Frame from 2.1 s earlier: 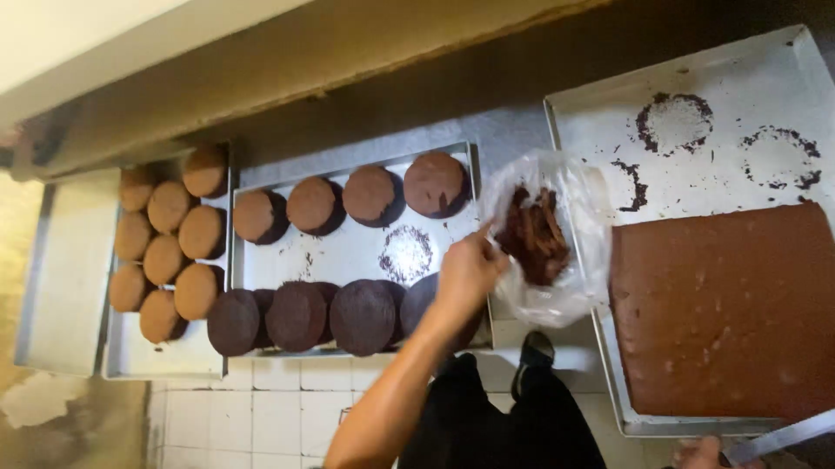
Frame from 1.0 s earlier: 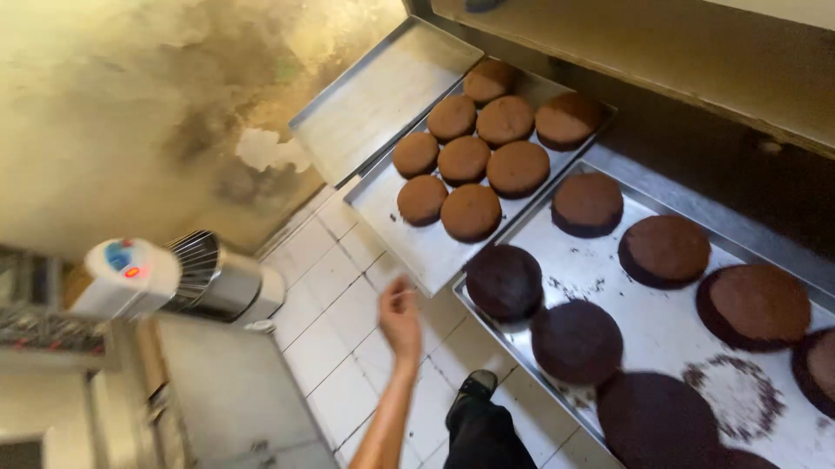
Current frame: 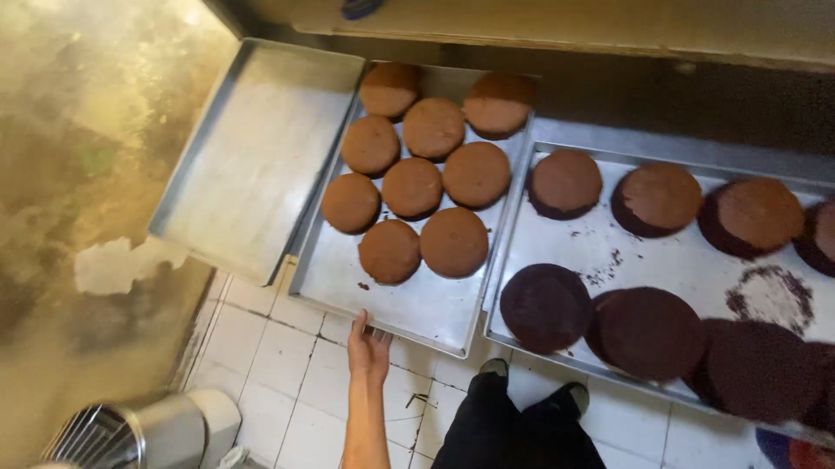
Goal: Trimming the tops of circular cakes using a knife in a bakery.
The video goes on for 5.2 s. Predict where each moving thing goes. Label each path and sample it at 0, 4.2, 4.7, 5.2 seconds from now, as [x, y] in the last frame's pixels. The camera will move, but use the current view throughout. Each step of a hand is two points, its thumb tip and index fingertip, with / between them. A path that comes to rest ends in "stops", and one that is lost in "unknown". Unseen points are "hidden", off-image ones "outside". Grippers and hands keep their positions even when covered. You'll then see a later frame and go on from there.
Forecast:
metal tray of light brown cakes: [415, 202] [690, 399] [802, 373] outside
left hand: [359, 313]/[364, 306] [476, 368]/[478, 368] [622, 290]/[600, 258] [651, 350]/[631, 306]
right hand: [825, 435]/[830, 441] outside unknown

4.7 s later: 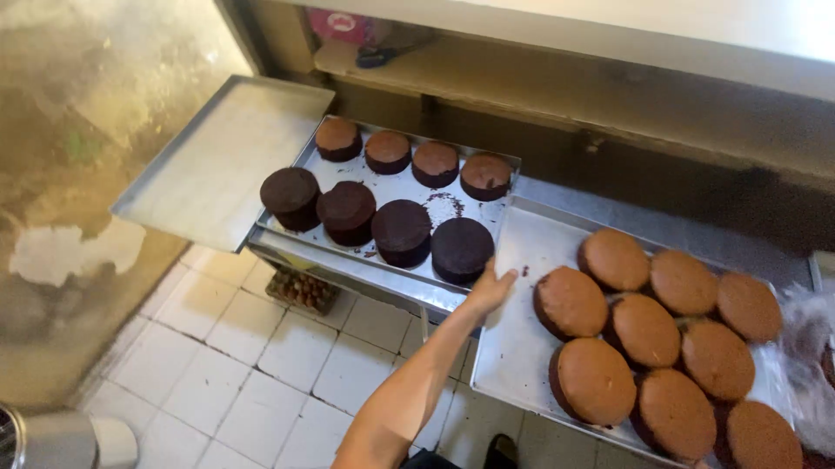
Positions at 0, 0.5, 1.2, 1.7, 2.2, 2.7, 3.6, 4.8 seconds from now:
long knife with black handle: hidden outside outside outside [774, 302] [658, 259] outside outside
metal tray of light brown cakes: [633, 339] [645, 337] [628, 313] [655, 306] stops
clear plastic bag of cake trimmings: [812, 358] [812, 358] [812, 358] [821, 378] outside stops
round chocolate cake: [570, 302] [570, 302] [570, 302] [570, 302] [530, 277] [584, 270] outside outside
left hand: [518, 274]/[507, 256] [529, 306]/[520, 278] [540, 279]/[517, 263] [652, 230]/[646, 222] [488, 260]/[471, 260] [559, 274]/[538, 257] outside outside

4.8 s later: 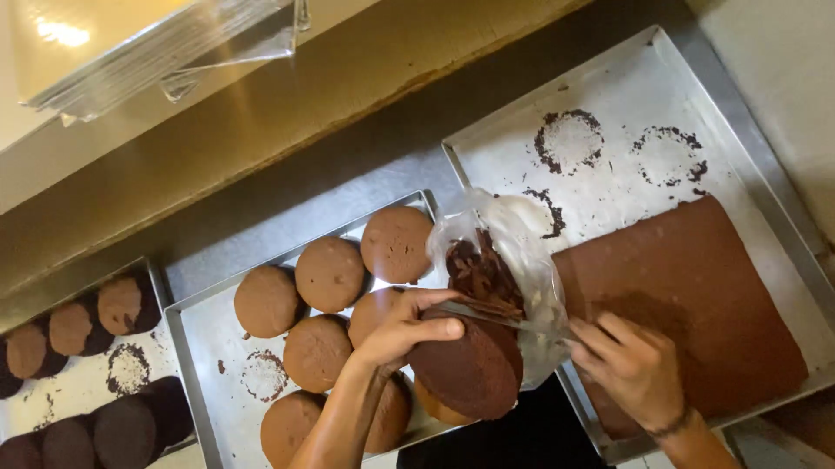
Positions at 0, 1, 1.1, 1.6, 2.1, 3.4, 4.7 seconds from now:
long knife with black handle: [538, 336] [538, 332] [513, 323] [538, 338] [507, 321] [491, 329] [585, 348]
round chocolate cake: [466, 362] [470, 342] [472, 352] [475, 366] [483, 372] [468, 367] [444, 354]
left hand: [458, 324]/[463, 299] [421, 316]/[459, 296] [424, 321]/[465, 303] [449, 341]/[473, 309] [491, 358]/[500, 327] [436, 340]/[463, 316] [403, 347]/[428, 311]
right hand: [572, 345]/[576, 324] [584, 349]/[585, 328] [555, 334]/[559, 314] [579, 347]/[583, 335] [552, 343]/[559, 327] [542, 342]/[541, 321] [577, 308]/[556, 319]

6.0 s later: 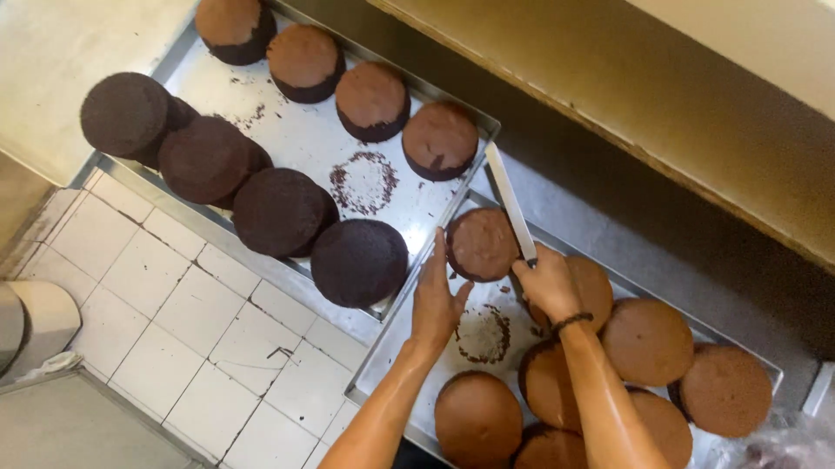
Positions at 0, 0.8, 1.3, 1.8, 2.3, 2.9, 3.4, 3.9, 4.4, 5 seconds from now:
long knife with black handle: [514, 212] [695, 444] outside outside outside outside outside outside outside outside
round chocolate cake: [481, 244] [469, 229] stops
round chocolate cake: [478, 417] [491, 440] outside outside outside outside outside outside outside outside
left hand: [475, 285]/[436, 229] outside/[472, 400] outside/[660, 449] outside outside outside outside outside outside outside
right hand: [519, 262]/[521, 259] outside outside outside outside outside outside outside outside outside

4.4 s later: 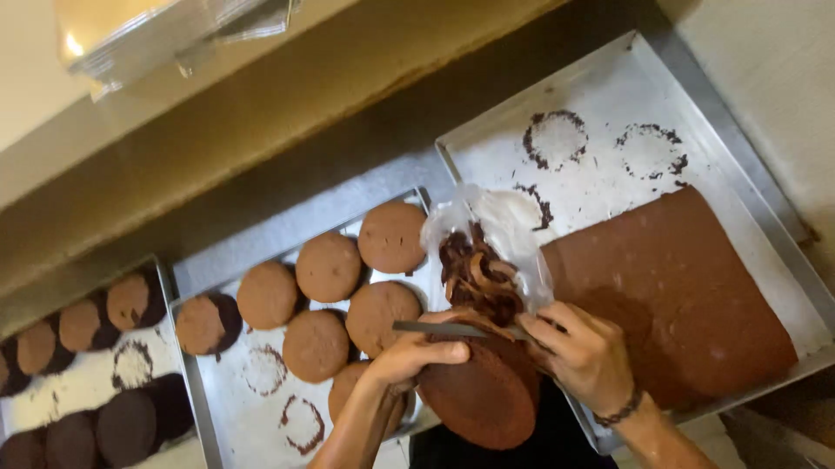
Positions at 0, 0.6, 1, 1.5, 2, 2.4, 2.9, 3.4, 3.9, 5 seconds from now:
long knife with black handle: [470, 331] [528, 274] [522, 312] [518, 336] [476, 341] [549, 285] [541, 295] [276, 379] [261, 398] [406, 301]
round chocolate cake: [478, 382] [490, 340] [447, 334] [463, 362] [473, 391] [465, 376] [380, 376] outside [233, 463] [233, 449]
round chocolate cake: [316, 345] [316, 345] [316, 345] [316, 345] [316, 345] [316, 345] [316, 345] [316, 345] [316, 345] [288, 361]
left hand: [465, 349]/[483, 327] [446, 292]/[481, 290] [393, 312]/[435, 289] [412, 323]/[447, 304] [467, 364]/[485, 332] [475, 358]/[496, 311] [339, 373]/[369, 340] outside outside [314, 371]/[252, 348]
right hand: [530, 335]/[530, 321] [544, 301]/[510, 322] [551, 332]/[556, 313] [556, 347]/[558, 325] [547, 337]/[533, 319] [563, 332]/[567, 324] [534, 287]/[529, 309] [302, 402]/[306, 388] [281, 424]/[286, 409] [409, 316]/[389, 315]

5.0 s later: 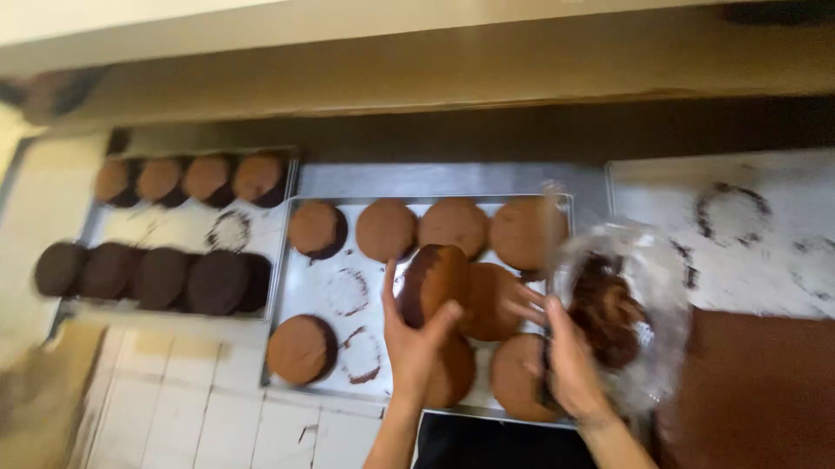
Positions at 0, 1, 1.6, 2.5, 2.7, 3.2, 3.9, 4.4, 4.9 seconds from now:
long knife with black handle: [551, 287] [610, 342] [583, 330] [643, 321] [632, 355] [579, 331] [651, 325] [627, 365] [571, 335]
round chocolate cake: [433, 287] [553, 329] [585, 370] [555, 333] [559, 342] [568, 372] [594, 355] [543, 333] [571, 380]
left hand: [458, 307]/[396, 260] [513, 299]/[546, 292] [570, 323]/[587, 319] [520, 299]/[548, 297] [524, 299]/[554, 300] [557, 319]/[569, 316] [562, 269]/[586, 278] [509, 294]/[542, 296] [559, 338]/[573, 328]
right hand: [553, 302]/[521, 293] [655, 375]/[668, 363] [654, 360]/[651, 343] [665, 355]/[667, 347] [682, 389]/[691, 378] [634, 365]/[641, 348] [645, 347]/[608, 357] [663, 393]/[674, 378] [640, 358]/[634, 344]

